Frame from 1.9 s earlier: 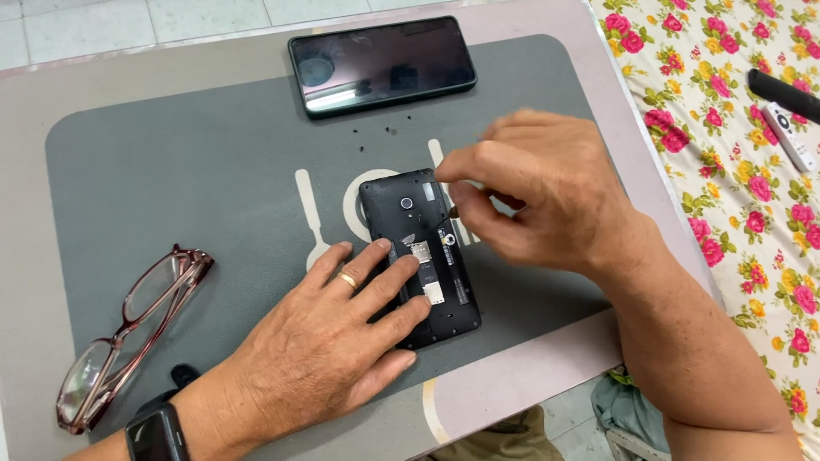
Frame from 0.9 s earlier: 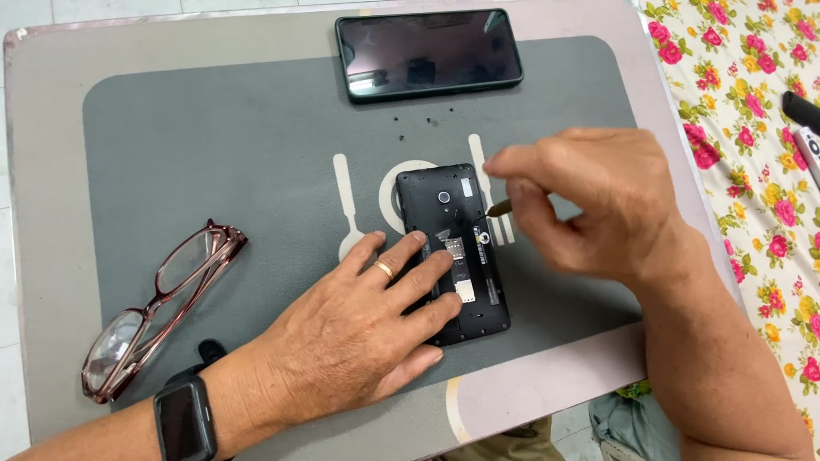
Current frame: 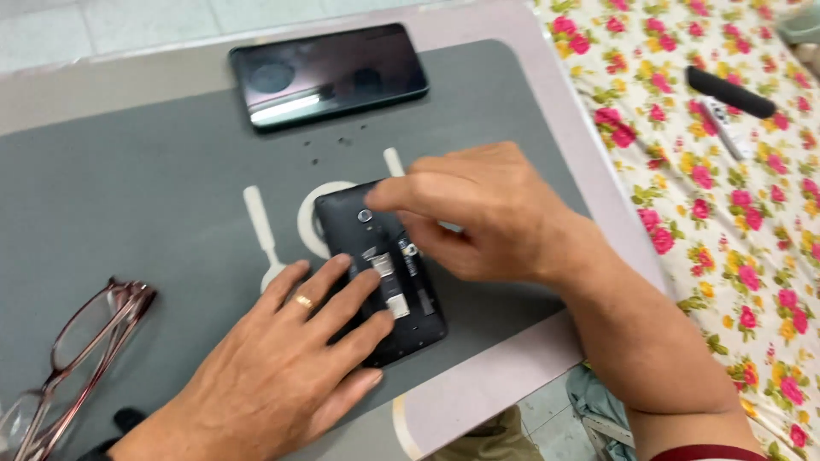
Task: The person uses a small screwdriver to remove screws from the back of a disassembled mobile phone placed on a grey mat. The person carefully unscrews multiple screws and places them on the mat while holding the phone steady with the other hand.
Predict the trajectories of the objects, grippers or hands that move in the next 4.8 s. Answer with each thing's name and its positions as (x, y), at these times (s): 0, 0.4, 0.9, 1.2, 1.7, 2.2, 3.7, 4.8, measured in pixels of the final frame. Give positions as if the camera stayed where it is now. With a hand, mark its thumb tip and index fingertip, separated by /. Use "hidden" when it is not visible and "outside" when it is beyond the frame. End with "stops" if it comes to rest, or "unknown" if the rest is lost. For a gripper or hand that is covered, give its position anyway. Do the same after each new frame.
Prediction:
small brass-coloured screwdriver: (423, 228) (425, 224) (428, 226) (438, 207) (430, 213) (427, 213) stops
left hand: (377, 374)/(385, 320) (376, 378)/(395, 320) (379, 377)/(395, 319) (377, 376)/(395, 319) (398, 423)/(403, 351) (399, 404)/(389, 342) (380, 400)/(389, 339) (380, 400)/(393, 337)
right hand: (414, 193)/(377, 202) (425, 185)/(376, 194) (426, 200)/(376, 196) (399, 189)/(398, 183) (439, 177)/(404, 185) (433, 192)/(396, 196) (416, 198)/(379, 212) (405, 196)/(387, 203)

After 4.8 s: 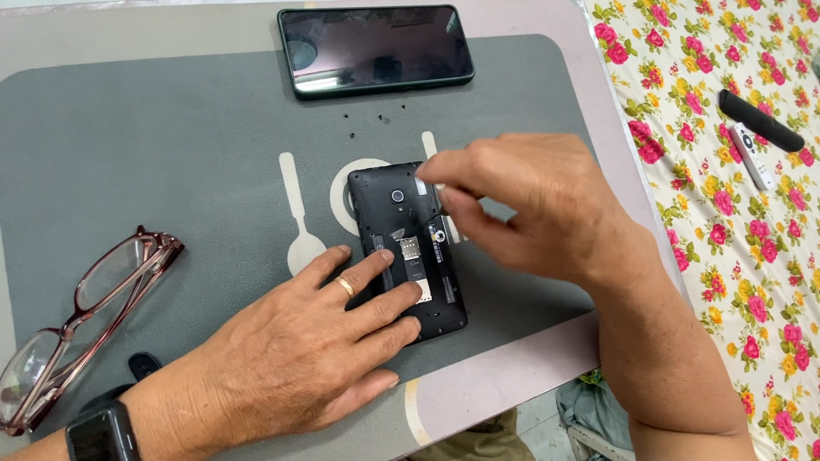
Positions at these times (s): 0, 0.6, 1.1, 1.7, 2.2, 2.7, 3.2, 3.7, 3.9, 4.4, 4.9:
right hand: (447, 180)/(429, 185) (468, 185)/(429, 175) (461, 171)/(437, 175) (468, 172)/(444, 158) (467, 176)/(439, 171) (465, 199)/(419, 197) (459, 175)/(434, 177) (475, 179)/(445, 175) (463, 166)/(455, 167) (475, 190)/(430, 176) (469, 166)/(444, 155)

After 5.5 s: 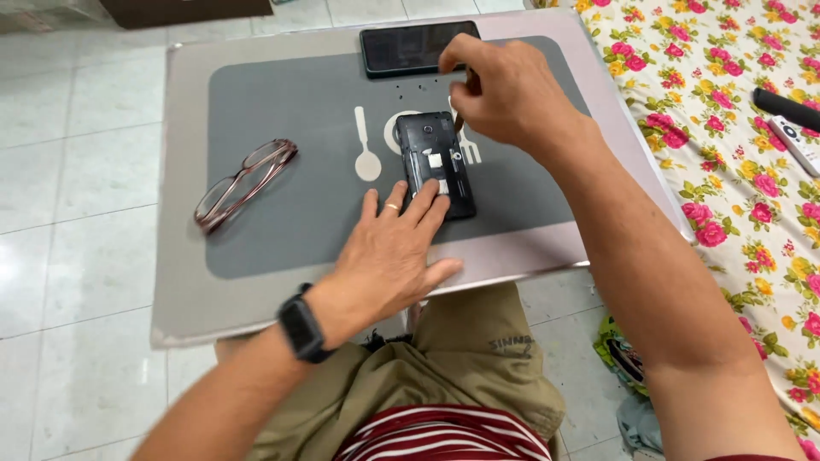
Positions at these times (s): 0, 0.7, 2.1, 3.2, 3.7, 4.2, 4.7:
left hand: (459, 264)/(445, 197) (474, 261)/(455, 204) stops

